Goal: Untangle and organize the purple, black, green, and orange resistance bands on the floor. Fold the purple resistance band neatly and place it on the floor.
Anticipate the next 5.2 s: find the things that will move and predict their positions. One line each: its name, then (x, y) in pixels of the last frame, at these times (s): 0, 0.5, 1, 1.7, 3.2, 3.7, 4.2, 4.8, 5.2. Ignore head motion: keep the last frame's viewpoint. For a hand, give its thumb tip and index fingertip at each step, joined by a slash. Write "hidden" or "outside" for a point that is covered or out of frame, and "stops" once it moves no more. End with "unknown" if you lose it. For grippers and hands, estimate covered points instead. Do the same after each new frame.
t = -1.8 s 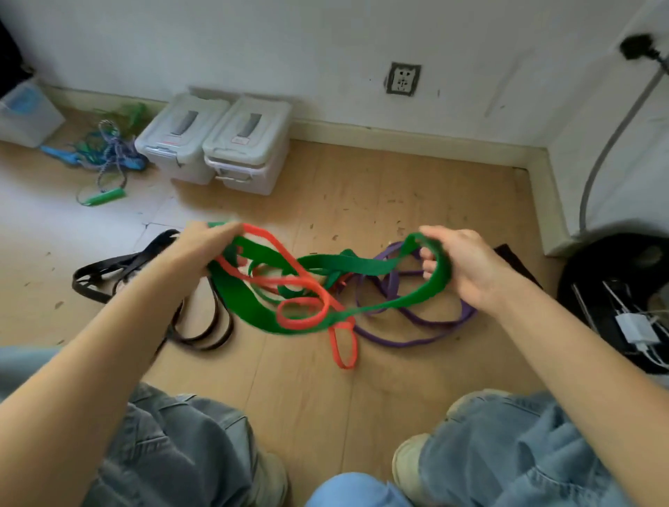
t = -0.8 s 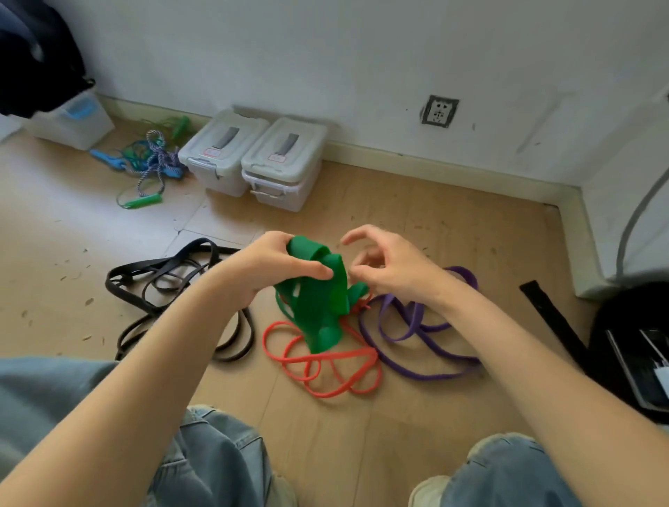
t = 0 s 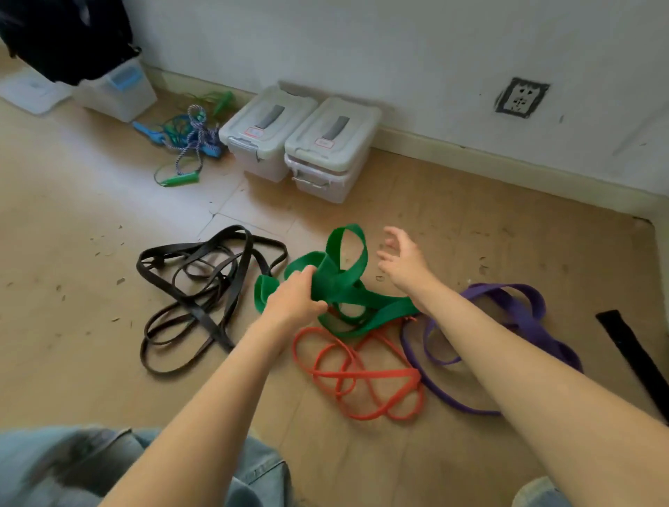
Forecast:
green resistance band: (334, 287) (327, 283) (324, 273) (339, 319) (323, 347) stops
orange resistance band: (358, 371) (358, 371) (357, 353) (414, 299) (429, 325) hidden hidden hidden hidden
purple resistance band: (497, 335) (497, 335) (497, 335) (497, 335) (500, 364) (541, 396) (606, 449) outside outside
left hand: (324, 302)/(318, 273) (372, 325)/(368, 277) (320, 253)/(312, 237) (358, 320)/(350, 314) (410, 372)/(409, 341) (503, 365)/(493, 293) (516, 323)/(503, 320) (512, 385)/(533, 402) (488, 383)/(480, 363)
right hand: (379, 263)/(378, 232) (380, 325)/(379, 285) (328, 324)/(357, 291) (450, 273)/(449, 255) (452, 365)/(458, 363) (471, 336)/(486, 332) (651, 342)/(661, 328) outside (527, 428)/(550, 292)

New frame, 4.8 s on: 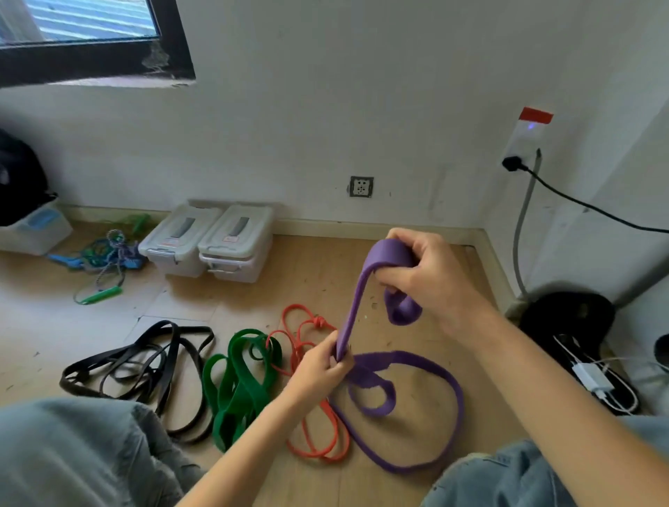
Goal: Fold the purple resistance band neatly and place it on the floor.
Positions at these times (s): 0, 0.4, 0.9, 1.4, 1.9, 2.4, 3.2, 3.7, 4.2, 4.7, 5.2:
purple resistance band: (382, 355) (363, 412) (356, 384) (316, 353) (346, 336) (351, 358) (339, 307) (336, 320) (330, 316) (325, 302) (324, 314)
left hand: (352, 357)/(355, 358) (336, 360)/(331, 350) (341, 333)/(337, 328) (309, 270)/(315, 235) (306, 327)/(317, 332) (344, 270)/(339, 258) (342, 334)/(331, 311) (372, 327)/(372, 305) (360, 320)/(362, 308) (356, 309)/(361, 279) (375, 327)/(364, 298)
right hand: (362, 271)/(375, 266) (350, 373)/(350, 295) (344, 332)/(352, 323) (358, 325)/(360, 286) (373, 250)/(369, 240) (365, 260)/(370, 255) (359, 245)/(354, 201) (310, 223)/(308, 188) (334, 293)/(339, 284) (324, 254)/(329, 232) (304, 288)/(304, 230)

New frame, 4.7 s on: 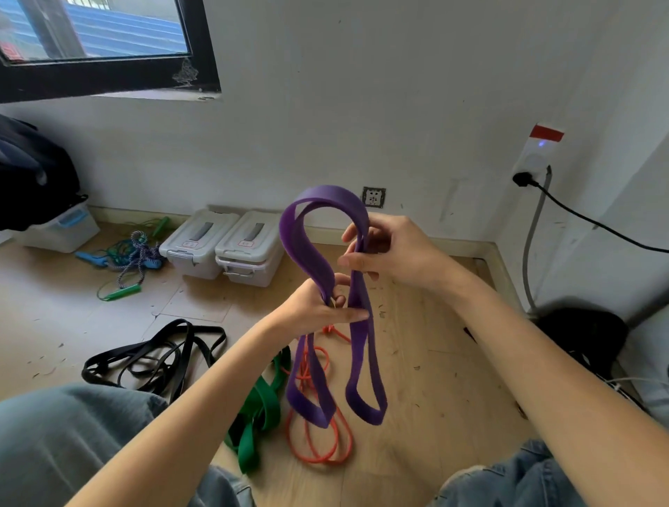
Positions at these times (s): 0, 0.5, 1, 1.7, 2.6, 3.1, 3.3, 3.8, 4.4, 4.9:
purple resistance band: (334, 303) (332, 315) (339, 309) (352, 317) (340, 335) (371, 337) (376, 346) (380, 383) (405, 389) (378, 369)
left hand: (363, 313)/(368, 286) (380, 331)/(371, 304) (366, 336)/(357, 324) (365, 345)/(354, 331) (366, 268)/(361, 268) (346, 273)/(345, 281) (342, 295)/(345, 317) (372, 325)/(379, 338) (353, 331)/(359, 366) (355, 295)/(356, 299)
right hand: (335, 260)/(340, 241) (315, 291)/(317, 238) (328, 273)/(330, 253) (410, 239)/(415, 241) (335, 370)/(328, 341) (371, 328)/(370, 326) (381, 328)/(378, 324) (366, 318)/(368, 319) (358, 351)/(362, 369) (361, 336)/(361, 360)

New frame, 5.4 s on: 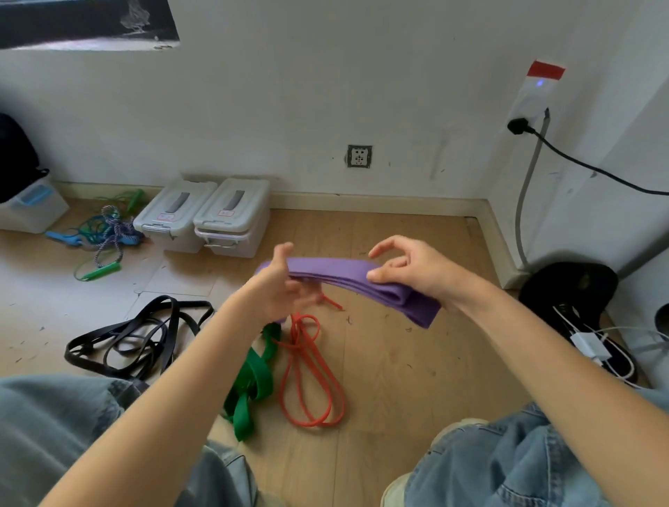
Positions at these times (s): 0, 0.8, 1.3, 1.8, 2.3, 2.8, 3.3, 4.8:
purple resistance band: (353, 278) (349, 265) (346, 259) (336, 259) (347, 267) (338, 265) (347, 257) (341, 294)
left hand: (301, 250)/(313, 274) (343, 201)/(350, 191) (352, 197)/(358, 186) (338, 190)/(333, 173) (356, 194)/(354, 186) (344, 202)/(347, 188) (378, 271)/(368, 246) (346, 269)/(344, 258)
right hand: (364, 279)/(367, 261) (356, 167)/(361, 163) (357, 193)/(362, 172) (347, 177)/(361, 168) (326, 135)/(332, 125) (343, 193)/(347, 170) (319, 144)/(340, 123) (349, 296)/(347, 259)

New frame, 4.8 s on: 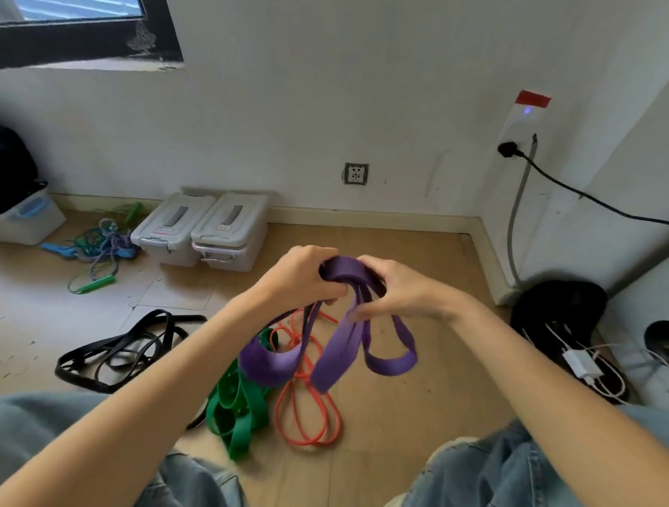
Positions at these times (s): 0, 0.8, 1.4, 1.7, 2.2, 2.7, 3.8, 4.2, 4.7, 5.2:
purple resistance band: (337, 314) (364, 305) (362, 282) (348, 275) (356, 277) (357, 281) (344, 318) (352, 296) (359, 266) (349, 283)
left hand: (343, 289)/(341, 278) (335, 316)/(332, 298) (284, 273)/(285, 270) (283, 248)/(283, 244) (289, 258)/(290, 246) (319, 262)/(317, 262) (367, 237)/(383, 202) (333, 260)/(337, 261) (381, 196)/(373, 183) (384, 193)/(371, 185)
right hand: (345, 316)/(343, 278) (375, 238)/(383, 239) (388, 233)/(395, 238) (383, 251)/(390, 256) (388, 252)/(391, 254) (384, 258)/(386, 259) (356, 294)/(353, 259) (378, 207)/(388, 198) (366, 262)/(366, 247) (315, 284)/(323, 266)

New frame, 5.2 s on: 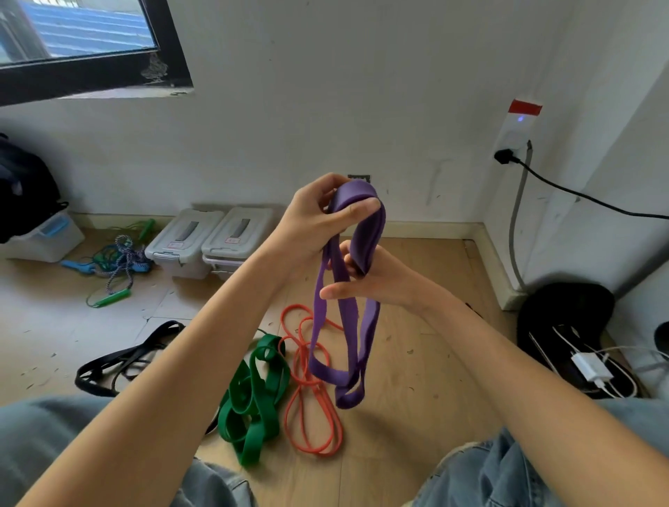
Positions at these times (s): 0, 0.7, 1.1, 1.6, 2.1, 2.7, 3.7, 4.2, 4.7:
purple resistance band: (348, 287) (353, 303) (350, 295) (359, 280) (407, 317) (381, 307) (394, 372) (398, 370) (402, 371)
left hand: (376, 203)/(365, 196) (375, 222)/(365, 209) (383, 216)/(366, 204) (355, 162)/(339, 161) (376, 288)/(368, 273) (352, 287)/(351, 290) (383, 333)/(380, 320) (378, 348)/(365, 344) (397, 327)/(397, 319)
right hand: (317, 290)/(324, 272) (319, 286)/(321, 259) (315, 278)/(326, 248) (357, 312)/(361, 312) (370, 276)/(379, 267) (411, 312)/(410, 312) (395, 335)/(397, 322) (413, 379)/(432, 360) (407, 367)/(422, 342)

